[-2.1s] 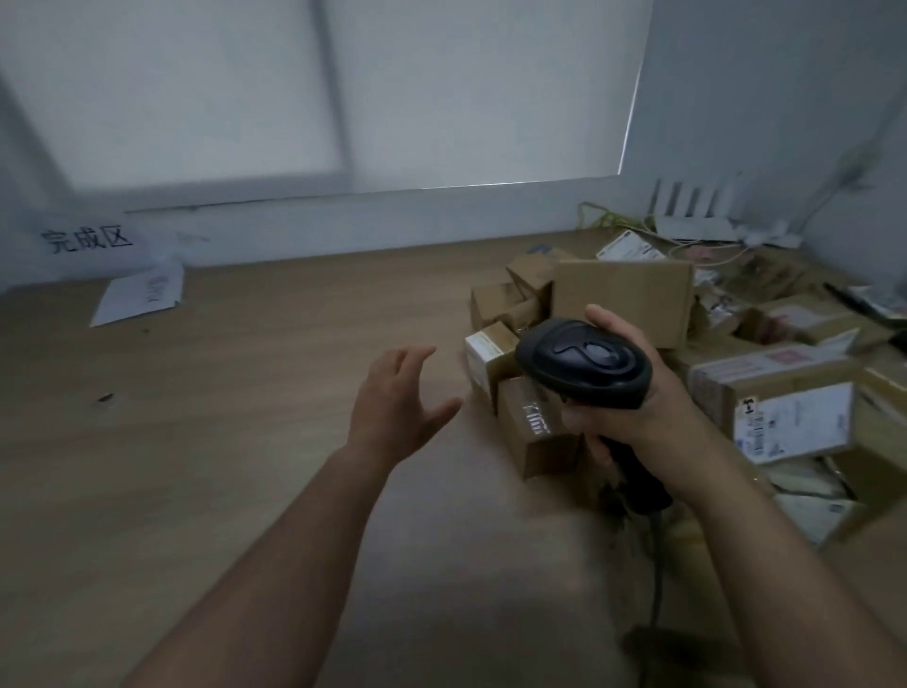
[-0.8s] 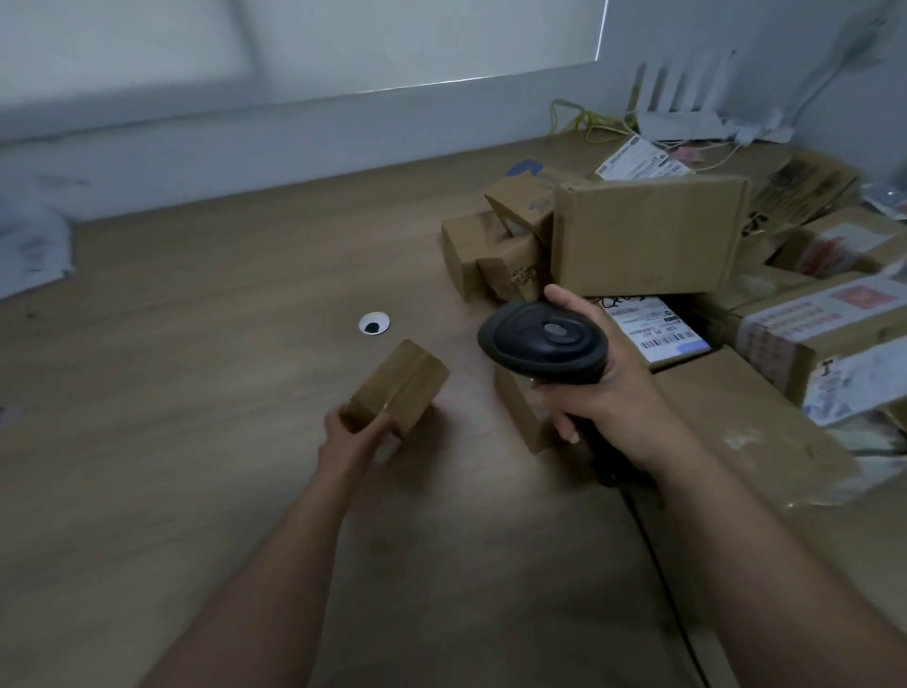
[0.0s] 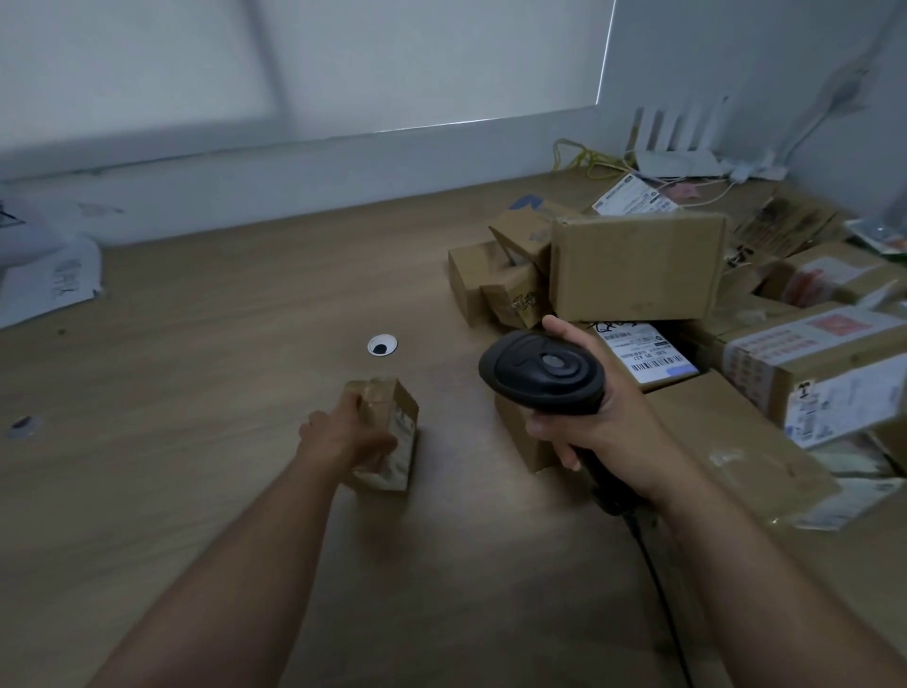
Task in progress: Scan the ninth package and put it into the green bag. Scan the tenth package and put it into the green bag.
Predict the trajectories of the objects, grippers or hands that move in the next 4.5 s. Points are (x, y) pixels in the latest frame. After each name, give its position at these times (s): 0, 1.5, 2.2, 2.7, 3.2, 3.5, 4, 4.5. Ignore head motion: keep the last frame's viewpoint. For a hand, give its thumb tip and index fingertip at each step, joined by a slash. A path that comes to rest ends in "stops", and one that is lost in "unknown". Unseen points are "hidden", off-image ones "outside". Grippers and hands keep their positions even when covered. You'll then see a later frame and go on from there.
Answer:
black handheld barcode scanner: (547, 380) (636, 569) outside hidden hidden hidden hidden outside
small cardboard box with handwritten Chinese on its label: (383, 434) (352, 414) (27, 577) outside hidden hidden hidden hidden
left hand: (396, 440)/(358, 398) (364, 492)/(263, 405) outside unknown
right hand: (529, 433)/(539, 324) (609, 657)/(603, 490) outside unknown

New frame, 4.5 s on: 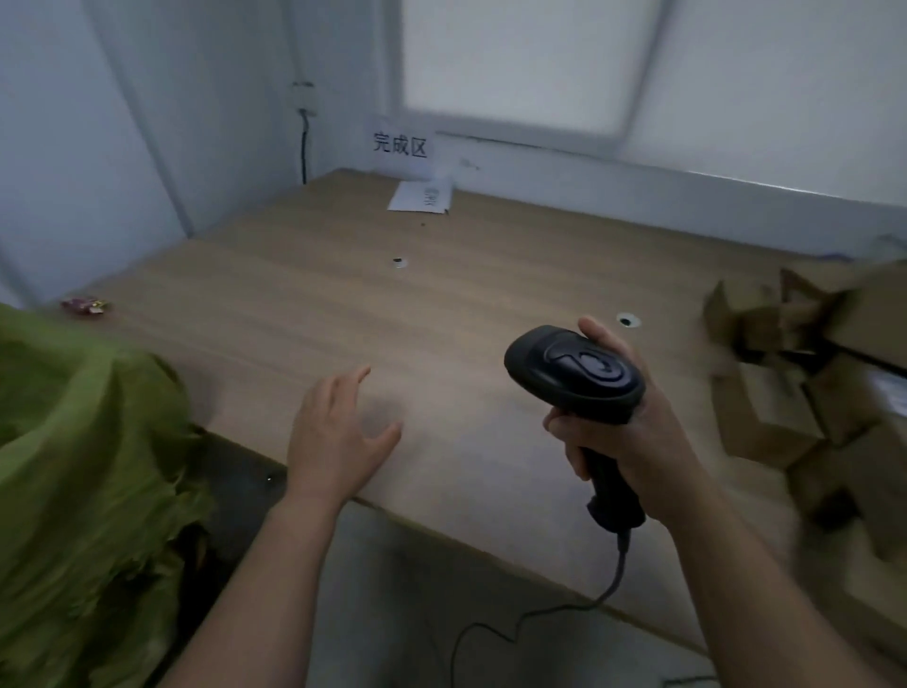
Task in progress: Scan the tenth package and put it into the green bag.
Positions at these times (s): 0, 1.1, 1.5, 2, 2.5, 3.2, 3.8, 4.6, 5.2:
black handheld barcode scanner: (578, 382) outside outside outside outside outside outside outside outside
cardboard box marked 7786: (877, 489) (846, 457) (849, 485) (801, 502) (767, 545) (711, 503) (660, 475) (666, 361) (676, 359)
left hand: (398, 419)/(364, 377) outside outside (879, 480)/(898, 430) (840, 552)/(818, 494) (829, 544)/(749, 452) (719, 499)/(712, 442) (684, 398)/(635, 313) (683, 394)/(640, 311)
right hand: (551, 439)/(571, 325) outside outside outside outside outside outside outside outside

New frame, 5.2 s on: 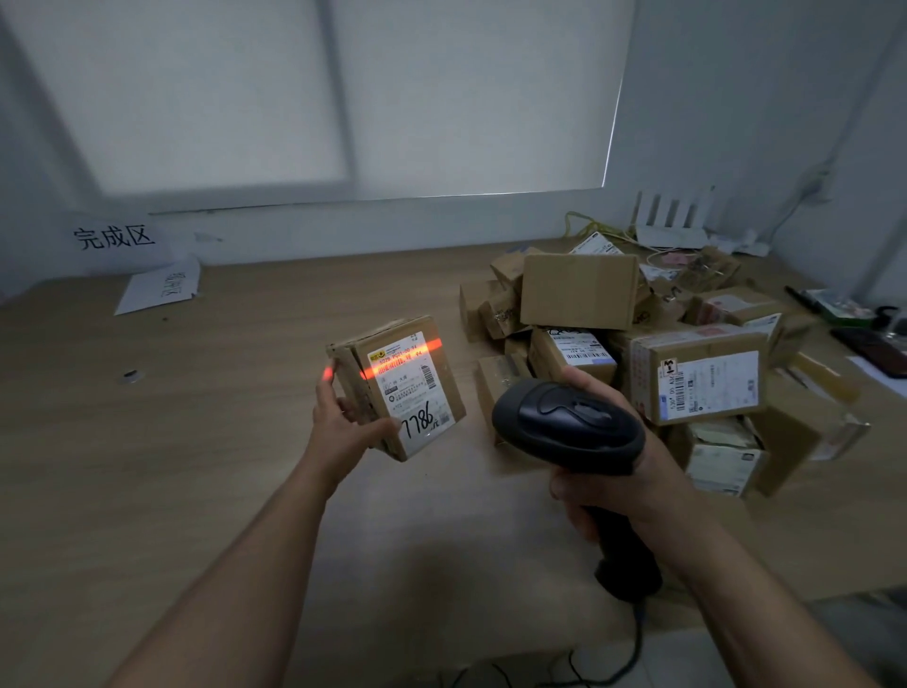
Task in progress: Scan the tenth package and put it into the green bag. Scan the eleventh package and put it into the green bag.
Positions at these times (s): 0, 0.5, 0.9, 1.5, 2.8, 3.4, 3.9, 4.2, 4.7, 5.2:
black handheld barcode scanner: (572, 434) (589, 436) (557, 450) (149, 608) outside (188, 668) (666, 500) (834, 485) outside (849, 496)
cardboard box marked 7786: (400, 387) (405, 387) (371, 424) outside hidden hidden hidden hidden hidden hidden
cardboard box marked 1512: (662, 544) (662, 544) (662, 544) (662, 544) (662, 544) (662, 544) (662, 544) (662, 544) (693, 546) (633, 521)
left hand: (394, 428)/(335, 362) (404, 429)/(340, 356) (376, 465)/(285, 397) outside unknown
right hand: (553, 504)/(552, 375) (570, 508)/(569, 376) (550, 520)/(536, 389) outside/(114, 522) unknown

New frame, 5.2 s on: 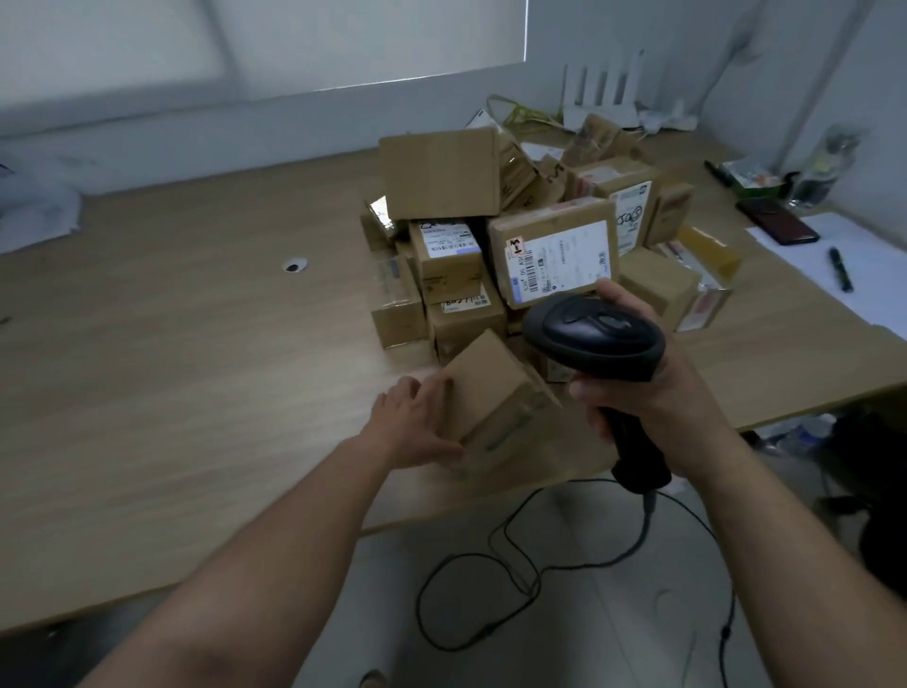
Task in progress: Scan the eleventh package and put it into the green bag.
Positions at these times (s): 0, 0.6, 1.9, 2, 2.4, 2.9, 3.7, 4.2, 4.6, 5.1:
black handheld barcode scanner: (598, 345) (563, 347) (504, 331) (480, 331) (309, 288) (113, 317) (77, 347) outside outside outside
cardboard box marked 1512: (493, 403) (513, 426) (374, 416) (350, 396) (230, 334) (115, 333) (68, 359) outside outside outside
left hand: (461, 450)/(448, 371) (489, 451)/(491, 383) (374, 429)/(347, 356) (343, 422)/(306, 347) (207, 368)/(131, 320) (79, 369)/outside (27, 396)/outside outside unknown
right hand: (562, 403)/(585, 285) (531, 397)/(555, 297) (487, 385)/(498, 278) (460, 385)/(476, 275) (287, 348)/(301, 230) (82, 395)/(97, 261) (44, 428)/(67, 286) outside outside outside

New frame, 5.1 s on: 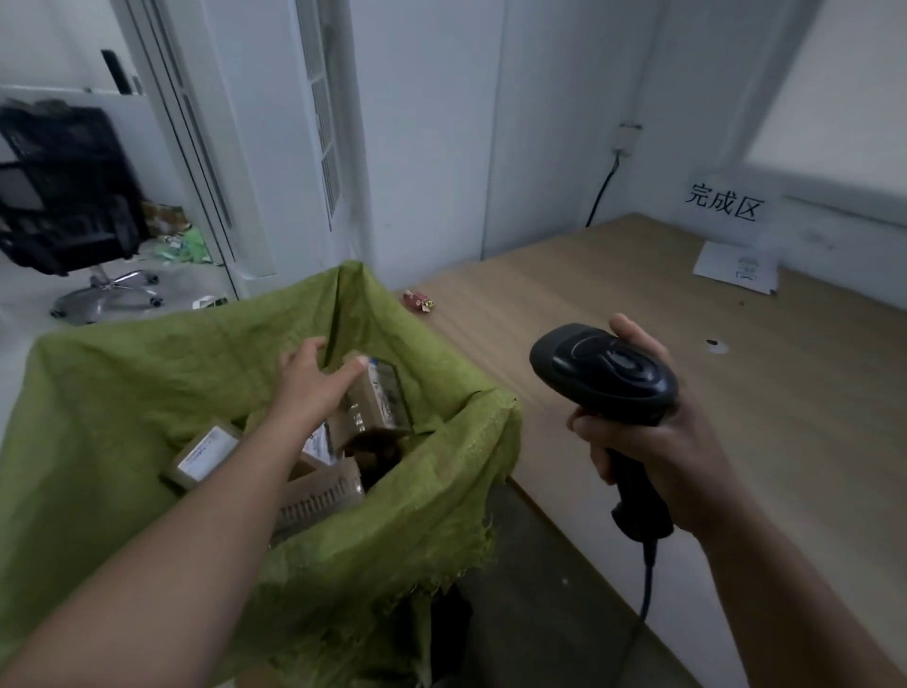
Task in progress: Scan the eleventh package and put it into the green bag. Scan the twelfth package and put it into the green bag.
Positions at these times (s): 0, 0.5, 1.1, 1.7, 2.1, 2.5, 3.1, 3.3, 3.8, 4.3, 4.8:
black handheld barcode scanner: (608, 382) (898, 523) hidden hidden hidden hidden hidden hidden hidden hidden hidden
left hand: (364, 356)/(327, 337) (620, 474)/(575, 408) outside unknown
right hand: (583, 442)/(603, 321) (845, 592)/(899, 434) unknown

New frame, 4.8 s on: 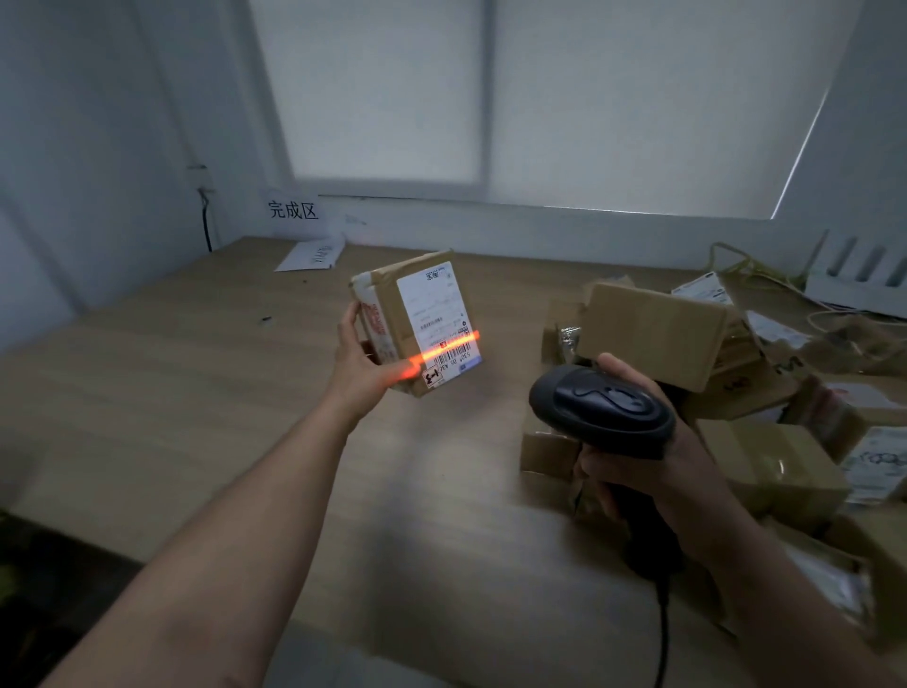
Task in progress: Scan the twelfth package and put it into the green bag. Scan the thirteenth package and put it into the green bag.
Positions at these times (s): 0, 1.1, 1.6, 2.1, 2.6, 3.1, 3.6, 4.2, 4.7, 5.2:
black handheld barcode scanner: (605, 418) (582, 434) (357, 444) (7, 473) outside outside outside outside outside (330, 428)
cardboard box with red-and-white tape and large white label: (418, 322) (407, 377) (275, 399) (30, 440) outside outside outside outside outside hidden
left hand: (424, 372)/(363, 301) (422, 435)/(354, 352) (230, 473)/(155, 388) outside outside outside outside outside outside (255, 420)/(241, 361)
right hand: (588, 477)/(591, 362) (560, 493)/(571, 374) (327, 504)/(360, 384) outside/(17, 419) outside outside outside outside outside (271, 475)/(362, 367)

